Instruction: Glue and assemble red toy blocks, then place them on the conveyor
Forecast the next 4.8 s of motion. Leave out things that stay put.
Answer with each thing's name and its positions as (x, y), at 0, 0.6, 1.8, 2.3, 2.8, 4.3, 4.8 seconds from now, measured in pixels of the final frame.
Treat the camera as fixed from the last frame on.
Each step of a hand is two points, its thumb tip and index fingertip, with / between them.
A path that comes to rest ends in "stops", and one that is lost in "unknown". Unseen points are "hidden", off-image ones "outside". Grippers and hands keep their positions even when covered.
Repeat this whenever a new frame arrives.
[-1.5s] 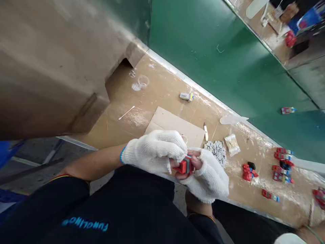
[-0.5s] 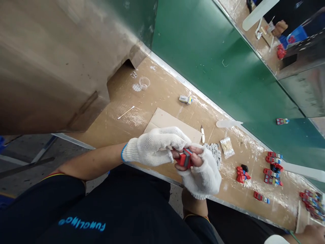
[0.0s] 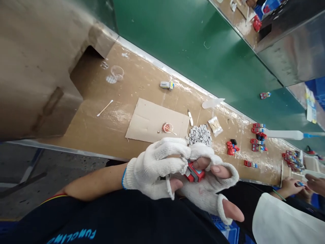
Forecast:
red toy block with grey stripe: (194, 173) (189, 179) (183, 167) (140, 101) (151, 98) (148, 96) (153, 103)
left hand: (184, 188)/(181, 174) (181, 186)/(181, 184) (175, 170)/(177, 162) (144, 104)/(139, 96) (156, 105)/(150, 93) (152, 102)/(148, 92) (156, 112)/(155, 101)
right hand: (181, 211)/(199, 160) (196, 207)/(184, 172) (207, 181)/(186, 160) (230, 135)/(211, 144) (206, 126)/(194, 132) (211, 132)/(219, 115) (180, 132)/(176, 127)

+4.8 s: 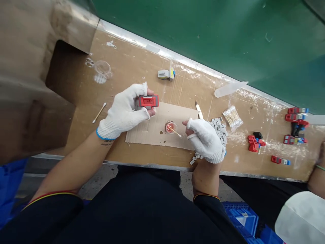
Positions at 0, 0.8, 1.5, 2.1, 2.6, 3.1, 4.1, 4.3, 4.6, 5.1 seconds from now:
red toy block with grey stripe: (149, 101) (155, 106) (157, 109) (164, 123) (166, 127) (166, 128) (163, 127) stops
cotton swab with red-stained tip: (175, 132) (171, 129) (175, 126) (190, 130) (181, 131) stops
left hand: (154, 111)/(152, 97) (155, 114)/(158, 104) (155, 117)/(160, 107) (168, 131)/(166, 121) (169, 135)/(169, 125) (169, 135)/(169, 125) (161, 130)/(163, 124) (166, 133)/(164, 124) (166, 136)/(166, 127) (166, 135)/(163, 126)
right hand: (185, 132)/(180, 128) (173, 129)/(169, 133) (173, 127)/(175, 132) (201, 129)/(205, 134) (191, 130)/(193, 138) (185, 129)/(188, 139) (182, 127)/(185, 136) (180, 129)/(184, 135) (179, 129)/(183, 137) (179, 127)/(186, 137)

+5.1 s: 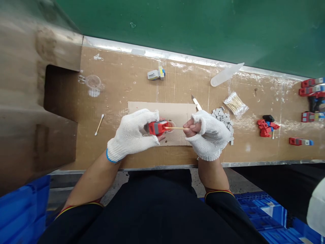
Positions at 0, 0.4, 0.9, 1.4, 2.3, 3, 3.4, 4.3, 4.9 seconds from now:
red toy block with grey stripe: (159, 127) (149, 111) (149, 110) (163, 127) (163, 128) (161, 127) (159, 126) (157, 125) (160, 128)
left hand: (165, 135)/(160, 127) (151, 118)/(152, 107) (152, 119)/(152, 105) (167, 137)/(163, 124) (167, 138)/(164, 125) (166, 136)/(160, 126) (164, 135)/(158, 124) (163, 134)/(157, 125) (162, 135)/(161, 124)
right hand: (174, 125)/(184, 134) (175, 128)/(181, 133) (176, 125)/(181, 131) (185, 127)/(189, 131) (179, 128)/(183, 134) (179, 127)/(183, 138) (180, 126)/(184, 136) (180, 127)/(184, 136) (178, 130)/(184, 138)

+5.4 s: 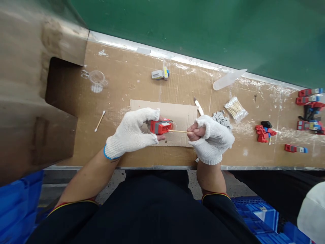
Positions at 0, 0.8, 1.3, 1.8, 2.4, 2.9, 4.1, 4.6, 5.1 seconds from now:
left hand: (163, 136)/(160, 124) (166, 139)/(166, 129) (168, 139)/(166, 130) (168, 140)/(165, 131) (169, 142)/(161, 131) (168, 142)/(161, 132) (168, 143)/(157, 133) (166, 142)/(156, 131) (169, 146)/(155, 135)
right hand: (183, 127)/(190, 139) (185, 130)/(189, 139) (182, 132)/(189, 138) (185, 131)/(189, 139) (188, 129)/(192, 138) (192, 133)/(194, 139) (186, 134)/(190, 142) (189, 133)/(193, 140) (183, 133)/(188, 141)

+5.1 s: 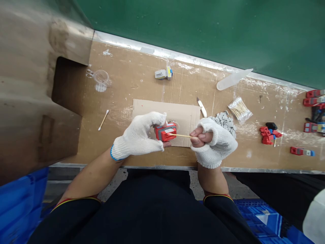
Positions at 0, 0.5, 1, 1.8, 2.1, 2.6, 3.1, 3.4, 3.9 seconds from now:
red toy block with grey stripe: (166, 132) (165, 132) (163, 131) (151, 117) (134, 97) (133, 92) (173, 148) (176, 153) (177, 155)
cotton swab with red-stained tip: (181, 136) (183, 135) (207, 131) (175, 130) (175, 133) stops
grey toy block with yellow and blue end: (160, 75) (160, 75) (160, 75) (160, 75) (160, 75) (163, 69) (219, 174) (195, 178) (197, 180)
left hand: (172, 146)/(158, 135) (171, 145)/(159, 132) (168, 145)/(158, 129) (162, 133)/(149, 111) (140, 104)/(131, 91) (143, 102)/(131, 88) (175, 163)/(168, 140) (179, 173)/(178, 150) (181, 182)/(176, 147)
right hand: (186, 133)/(192, 142) (191, 134)/(194, 140) (213, 130)/(221, 133) (176, 136)/(180, 142) (200, 109)/(197, 106) (171, 76)/(164, 79) (224, 181)/(220, 162) (203, 181)/(196, 167) (204, 180)/(195, 170)

